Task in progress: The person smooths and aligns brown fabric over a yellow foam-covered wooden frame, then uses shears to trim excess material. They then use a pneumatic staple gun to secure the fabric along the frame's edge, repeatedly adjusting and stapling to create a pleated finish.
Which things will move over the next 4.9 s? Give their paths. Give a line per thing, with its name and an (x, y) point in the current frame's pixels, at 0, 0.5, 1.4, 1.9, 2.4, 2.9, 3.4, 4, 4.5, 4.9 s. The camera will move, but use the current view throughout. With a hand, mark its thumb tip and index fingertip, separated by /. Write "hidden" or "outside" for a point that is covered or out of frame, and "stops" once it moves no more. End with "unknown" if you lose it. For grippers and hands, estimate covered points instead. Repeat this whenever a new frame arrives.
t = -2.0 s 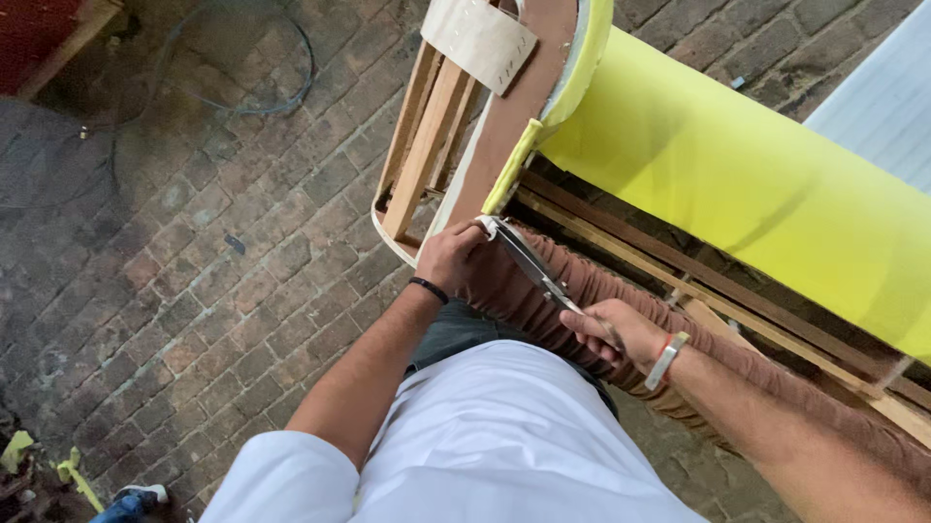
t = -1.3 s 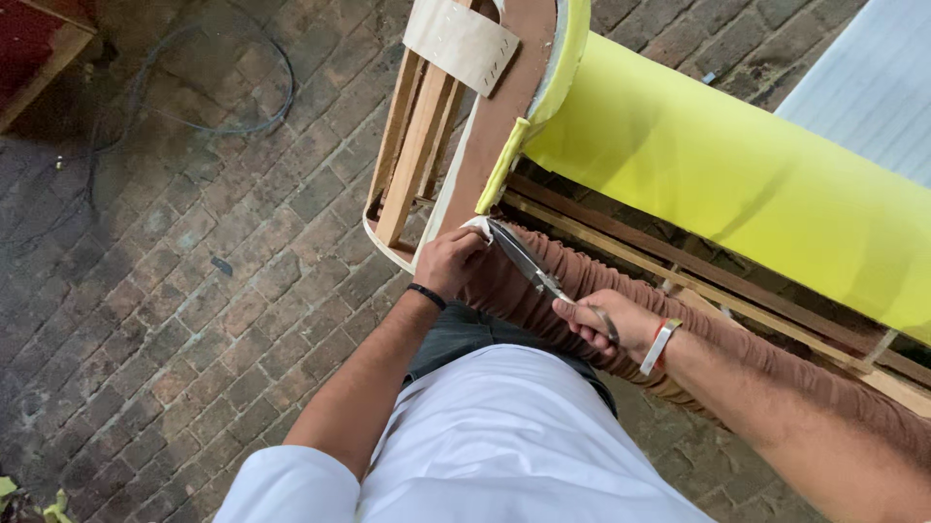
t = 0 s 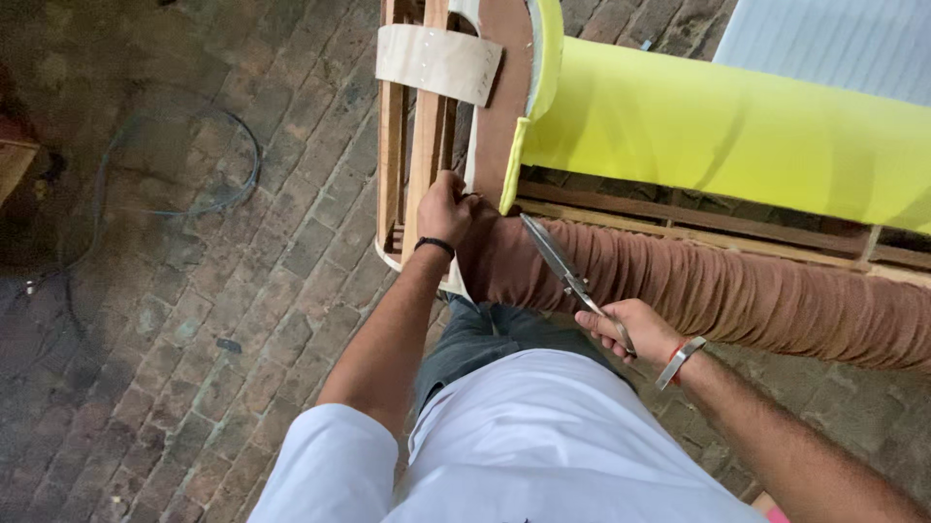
large metal shears: (573, 283) (528, 233) (90, 503) outside outside outside outside outside outside outside
brown pleated fabric: (676, 286) (841, 335) stops
left hand: (470, 192)/(457, 185) (414, 257)/(408, 256) (188, 464)/(200, 448) outside outside outside outside outside outside outside
right hand: (578, 316)/(600, 341) (537, 271)/(560, 289) (183, 470)/(220, 449) outside outside outside outside outside outside outside

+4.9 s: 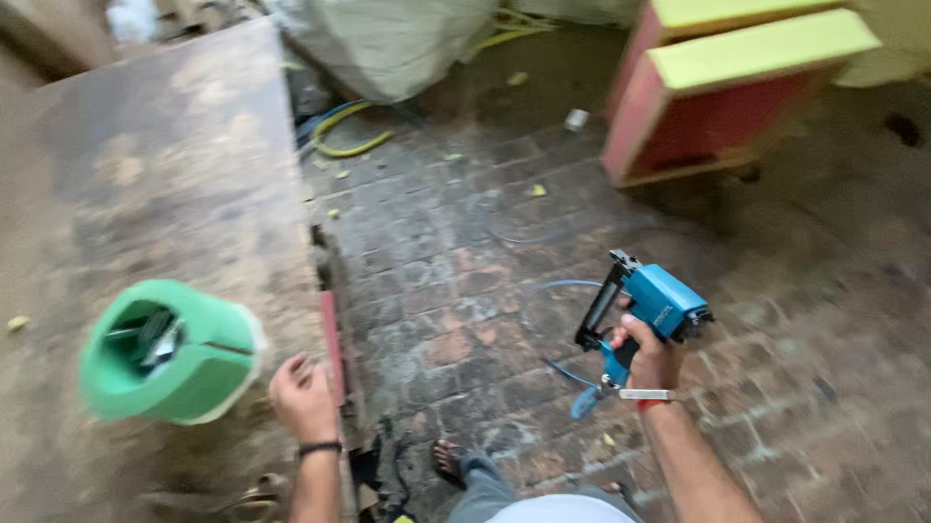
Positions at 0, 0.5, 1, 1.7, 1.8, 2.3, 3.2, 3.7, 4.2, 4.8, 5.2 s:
blue pneumatic staple gun: (640, 317) outside outside outside outside outside outside outside outside outside outside
left hand: (321, 367)/(303, 362) (773, 382)/(777, 375) outside outside outside outside outside outside outside outside outside
right hand: (627, 319)/(626, 309) outside outside outside outside outside outside outside outside outside outside

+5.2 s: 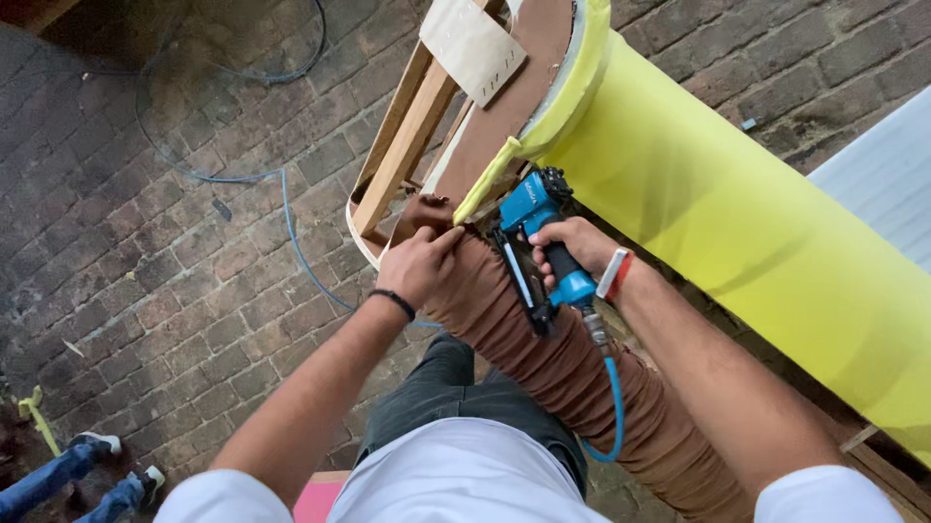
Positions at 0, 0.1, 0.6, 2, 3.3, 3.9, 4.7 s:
blue pneumatic staple gun: (538, 240) (530, 233) (517, 229) (436, 270) (440, 330) (402, 308) (397, 357)
brown pleated fabric: (575, 370) (571, 365) (562, 365) (554, 386) (565, 382) (568, 387) (572, 375)
left hand: (449, 254)/(459, 234) (445, 260)/(456, 234) (427, 254)/(431, 237) (415, 185)/(407, 185) (400, 282)/(396, 279) (388, 287)/(382, 281) (396, 297)/(397, 293)
right hand: (535, 237)/(532, 243) (529, 233)/(516, 237) (512, 225)/(498, 234) (425, 295)/(444, 278) (400, 348)/(423, 350) (380, 323)/(392, 322) (370, 366)/(395, 360)

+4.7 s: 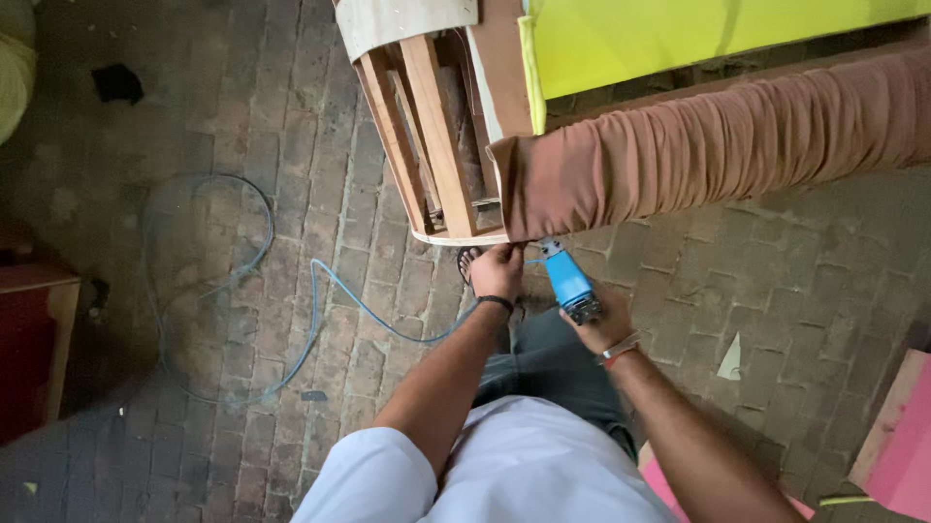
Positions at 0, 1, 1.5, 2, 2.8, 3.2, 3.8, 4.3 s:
blue pneumatic staple gun: (570, 285) (544, 271) (526, 271) (572, 288) (534, 188) (576, 223) (725, 286) (808, 240)
brown pleated fabric: (713, 145) (656, 110) (764, 145) stops
left hand: (519, 244)/(514, 246) (509, 232)/(507, 237) (466, 301)/(470, 304) (484, 244)/(466, 235) (449, 172)/(443, 176) (467, 201)/(462, 195) (624, 218)/(571, 162) (589, 210)/(551, 150)
right hand: (562, 310)/(572, 287) (535, 275)/(545, 265) (517, 282)/(528, 262) (555, 309)/(571, 294) (518, 208)/(530, 214) (555, 249)/(571, 269) (696, 298)/(700, 321) (772, 252)/(774, 273)

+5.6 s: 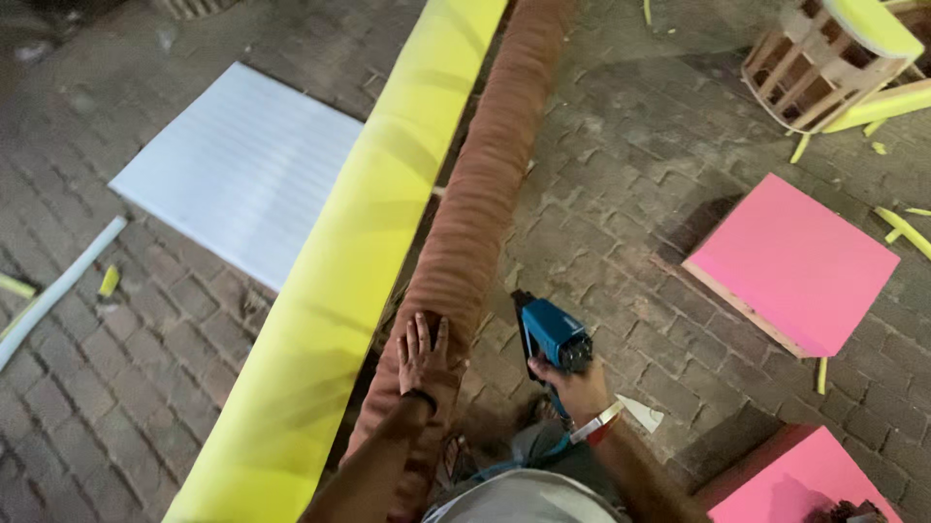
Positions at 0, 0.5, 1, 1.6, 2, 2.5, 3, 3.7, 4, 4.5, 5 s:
blue pneumatic staple gun: (551, 340) (626, 219) (635, 123) (635, 35) outside outside outside outside outside outside outside
brown pleated fabric: (473, 218) (473, 218) (473, 218) (473, 218) (473, 218) outside outside outside outside outside outside
left hand: (465, 361)/(442, 317) (502, 248)/(478, 213) (522, 162)/(497, 126) (551, 74)/(535, 39) (561, 25)/outside (551, 14)/outside (553, 17)/(552, 11) outside/(561, 0) outside outside outside
right hand: (537, 363)/(542, 358) (611, 234)/(615, 236) (624, 138)/(628, 136) (624, 47)/(626, 50) outside outside outside outside outside outside outside

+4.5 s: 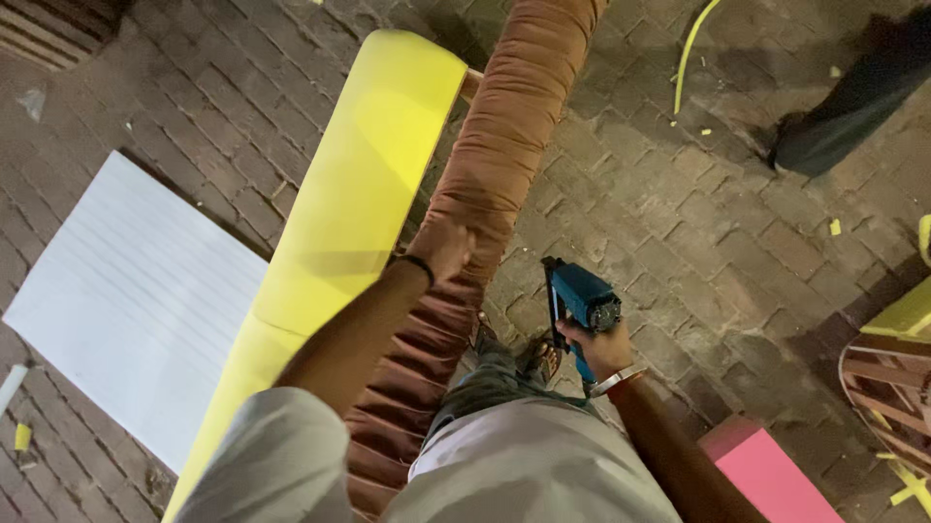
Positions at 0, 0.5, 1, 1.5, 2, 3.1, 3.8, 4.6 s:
blue pneumatic staple gun: (582, 305) (583, 303) (565, 299) (577, 257) (630, 185) (527, 189) (470, 336) (369, 330)
brown pleated fabric: (465, 232) (482, 216) (484, 213) (486, 191) (502, 139) (502, 139) (502, 139) (333, 445)
left hand: (456, 262)/(455, 257) (473, 191)/(481, 171) (477, 194)/(480, 190) (519, 207)/(516, 195) (508, 135)/(479, 89) (462, 290)/(423, 267) (393, 487)/(392, 498) (313, 496)/(318, 508)
right hand: (561, 325)/(569, 315) (561, 323)/(573, 331) (547, 322)/(562, 314) (562, 282)/(574, 275) (616, 211)/(625, 219) (522, 211)/(519, 201) (474, 359)/(482, 353) (385, 354)/(390, 345)

